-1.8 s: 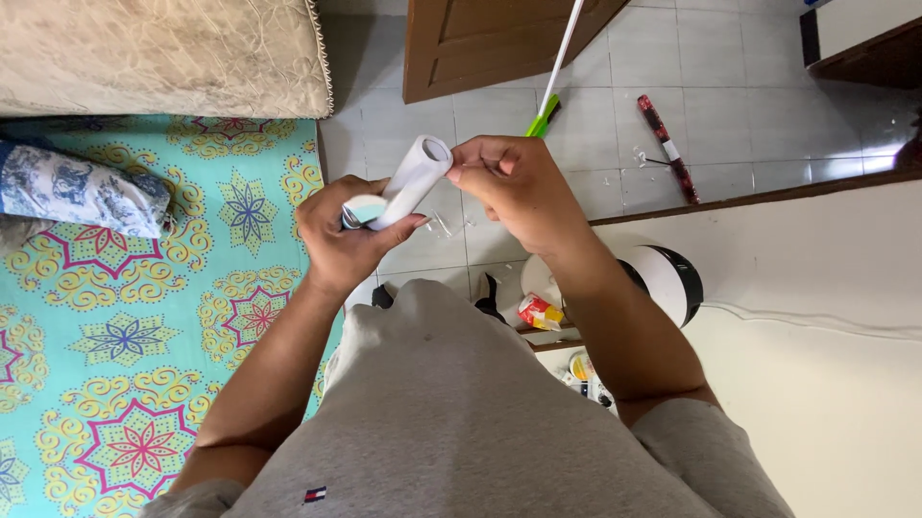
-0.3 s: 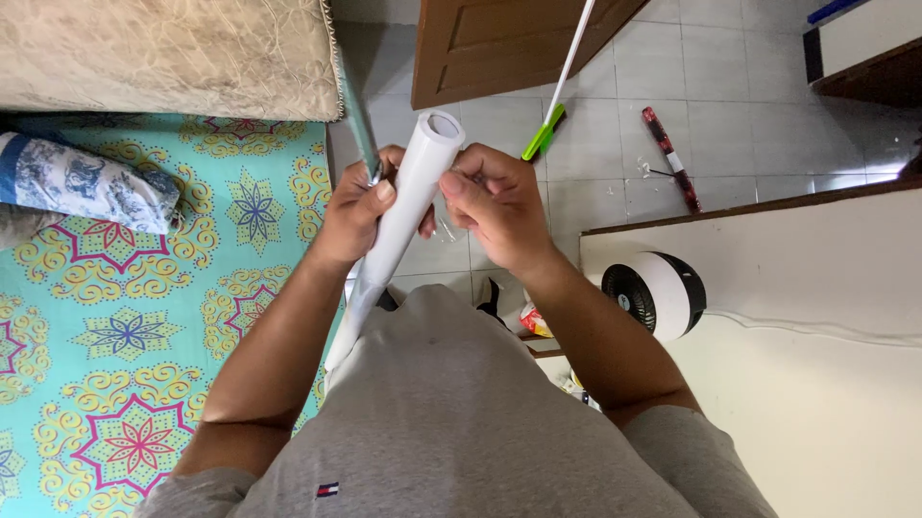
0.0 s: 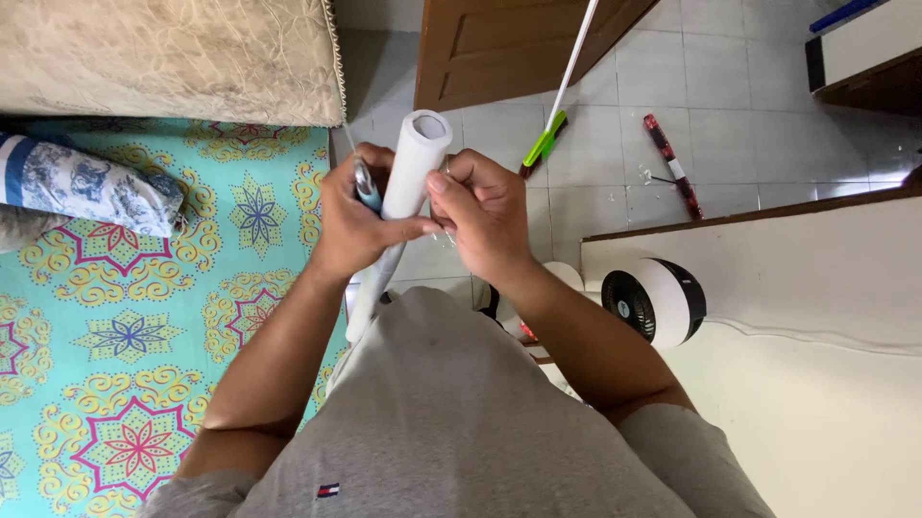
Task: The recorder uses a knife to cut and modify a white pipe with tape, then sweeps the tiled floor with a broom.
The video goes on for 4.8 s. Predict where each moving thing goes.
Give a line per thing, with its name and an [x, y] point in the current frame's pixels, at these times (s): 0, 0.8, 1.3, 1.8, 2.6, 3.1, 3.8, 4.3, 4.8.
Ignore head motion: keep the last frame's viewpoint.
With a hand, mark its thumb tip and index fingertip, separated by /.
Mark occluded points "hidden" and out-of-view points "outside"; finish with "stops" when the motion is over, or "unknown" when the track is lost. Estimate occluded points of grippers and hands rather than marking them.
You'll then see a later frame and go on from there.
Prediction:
white roll of film: [398, 216] [379, 193] [373, 153] [451, 128] [419, 135] [382, 131] [337, 168] [328, 178] [319, 186]
teal knife with light blue handle: [360, 173] [348, 110] outside [333, 59] [301, 124] [272, 42] [76, 67] [93, 115] [108, 159]
clear plastic wrapper: hidden hidden hidden hidden hidden [438, 203] [521, 270] [553, 253] [584, 245]
left hand: [436, 226]/[403, 173] [384, 192]/[426, 123] [337, 4]/[340, 11] [406, 63]/[390, 69] [333, 118]/[351, 113] [314, 41]/[339, 43] [99, 38]/[153, 34] unknown
right hand: [439, 179]/[447, 201] [460, 211]/[465, 225] [352, 239]/[366, 208] [434, 174]/[444, 182] [414, 160]/[425, 175] [413, 176]/[430, 169] [489, 252]/[496, 261] [599, 283]/[604, 291] [581, 224]/[582, 222]

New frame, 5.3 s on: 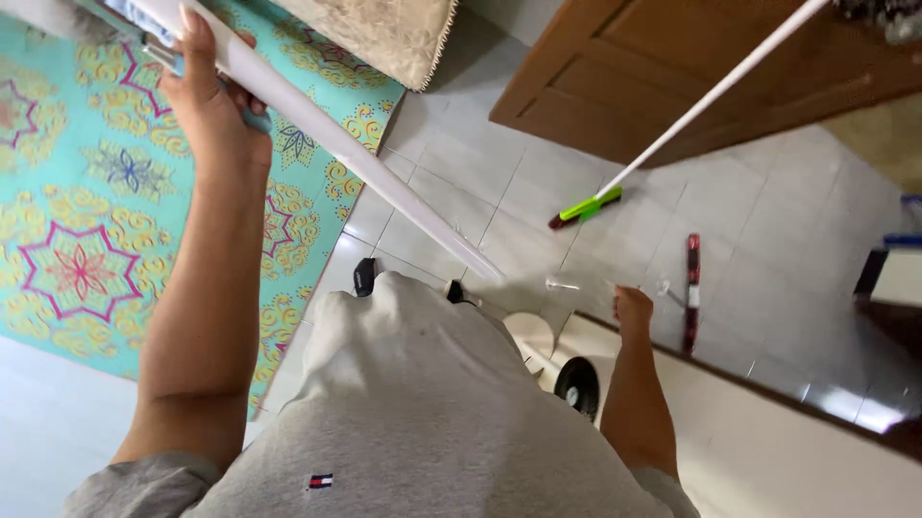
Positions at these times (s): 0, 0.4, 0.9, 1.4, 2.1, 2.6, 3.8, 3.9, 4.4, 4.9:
white roll of film: [339, 141] [397, 193] [367, 287] [220, 399] outside outside outside outside outside outside
teal knife with light blue handle: [158, 50] [229, 158] [217, 321] [48, 507] outside outside outside outside outside outside
left hand: [186, 20]/[208, 33] [267, 122]/[277, 133] [237, 277]/[251, 285] [66, 485]/[86, 465] outside outside outside outside outside outside
right hand: [614, 282]/[616, 290] [582, 209]/[588, 185] [377, 303]/[373, 266] [249, 416]/[258, 401] outside outside outside outside outside outside

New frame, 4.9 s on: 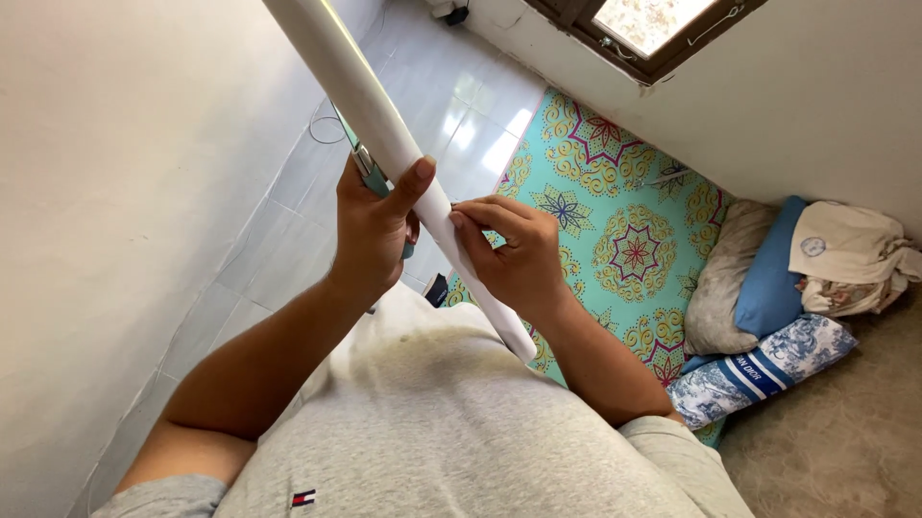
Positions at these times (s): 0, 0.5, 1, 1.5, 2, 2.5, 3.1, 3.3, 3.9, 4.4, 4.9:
white roll of film: [418, 184] [431, 30] outside outside outside outside outside outside outside outside outside
teal knife with light blue handle: [363, 160] outside outside outside outside outside outside outside outside outside outside
left hand: [423, 164]/[404, 165] [444, 4]/[421, 13] outside outside outside outside outside outside outside outside outside
right hand: [457, 217]/[452, 210] [468, 70]/[462, 65] outside outside outside outside outside outside outside outside outside

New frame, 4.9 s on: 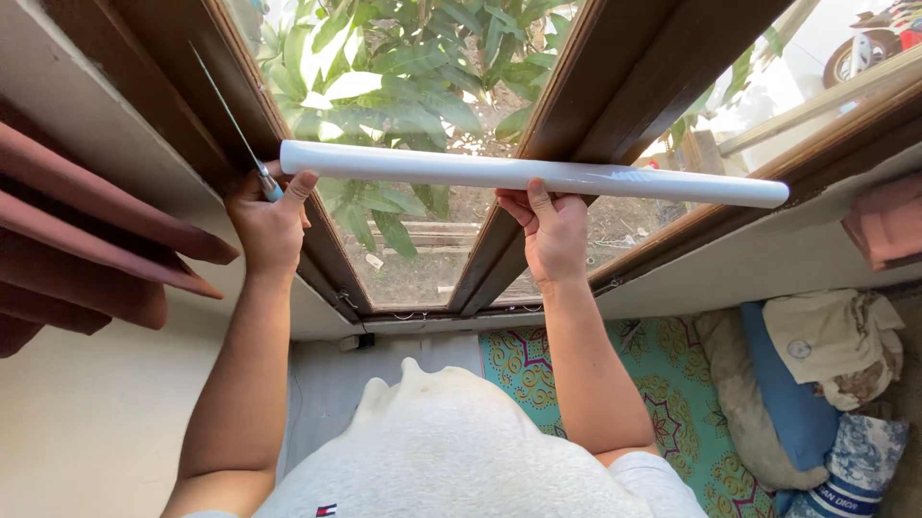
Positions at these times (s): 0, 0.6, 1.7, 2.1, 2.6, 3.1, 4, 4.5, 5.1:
white roll of film: [533, 176] [538, 188] outside outside outside outside outside hidden hidden
teal knife with light blue handle: [261, 170] [264, 197] [556, 498] outside outside outside outside hidden hidden
left hand: [312, 172]/[304, 168] [313, 200]/[307, 197] outside outside outside outside unknown
right hand: [537, 180]/[518, 178] [542, 189]/[530, 180] outside outside outside outside unknown

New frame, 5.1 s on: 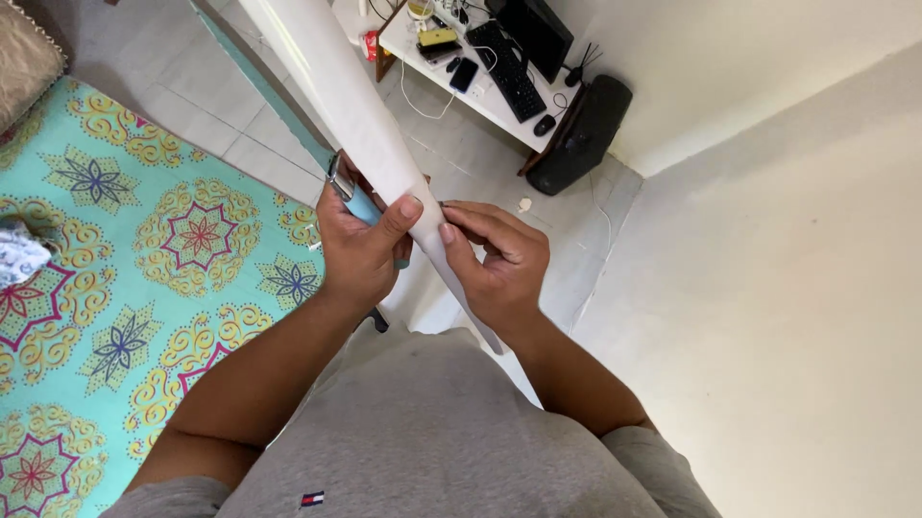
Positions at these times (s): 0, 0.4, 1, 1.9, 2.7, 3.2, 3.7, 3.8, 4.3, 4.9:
white roll of film: [403, 190] [388, 88] outside outside outside outside outside outside [299, 12] [252, 36]
teal knife with light blue handle: [334, 173] [321, 67] outside outside outside outside [381, 33] [353, 40] [276, 78] [240, 102]
left hand: [413, 197]/[388, 165] [396, 84]/[367, 76] outside outside outside outside [434, 10]/outside [407, 15]/[390, 8] [309, 47]/[304, 53] [276, 76]/[272, 87]
right hand: [444, 229]/[443, 208] [428, 117]/[422, 107] [526, 33]/outside outside [574, 11]/outside [535, 11]/outside [443, 46]/outside [421, 59]/outside [330, 94]/[325, 35] [294, 118]/[286, 59]

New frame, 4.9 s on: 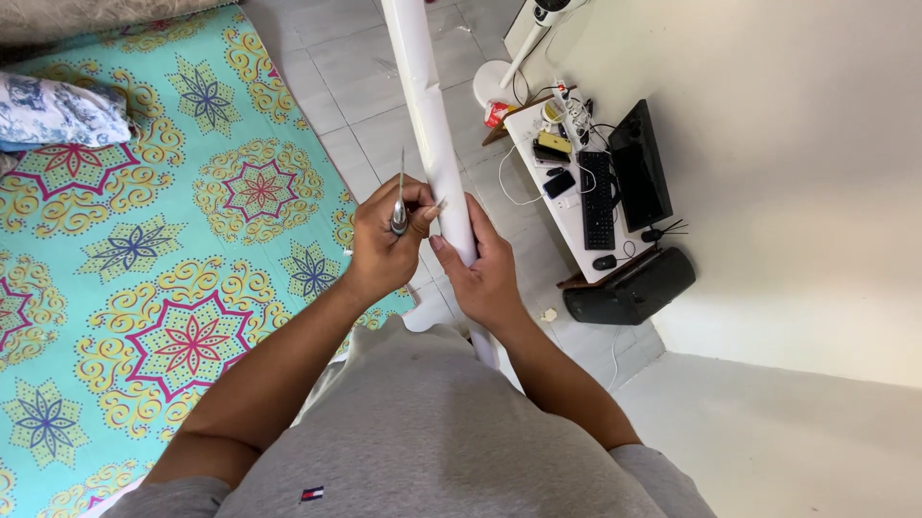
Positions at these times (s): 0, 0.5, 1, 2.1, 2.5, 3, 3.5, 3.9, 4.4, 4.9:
white roll of film: [441, 165] [437, 169] [459, 177] [606, 192] [557, 179] [370, 209] [282, 227] [297, 230] [370, 184] [368, 255]
teal knife with light blue handle: [399, 210] [386, 207] [391, 196] [561, 164] [484, 146] [215, 104] [122, 147] [118, 148] [164, 228] [205, 297]
left hand: [441, 207]/[431, 210] [428, 214]/[428, 219] [451, 212]/[431, 203] [612, 178]/[587, 171] [529, 159]/[521, 142] [245, 101]/[295, 74] [91, 126]/[161, 88] [68, 142]/[152, 91] [169, 141]/[205, 95] [216, 275]/[220, 237]
right hand: [433, 241]/[455, 190] [429, 242]/[455, 187] [466, 249]/[489, 197] [641, 230]/[625, 229] [618, 225]/[605, 211] [508, 315]/[490, 253] [455, 314]/[452, 259] [482, 301]/[490, 257] [587, 193]/[590, 163] [586, 186]/[597, 151]

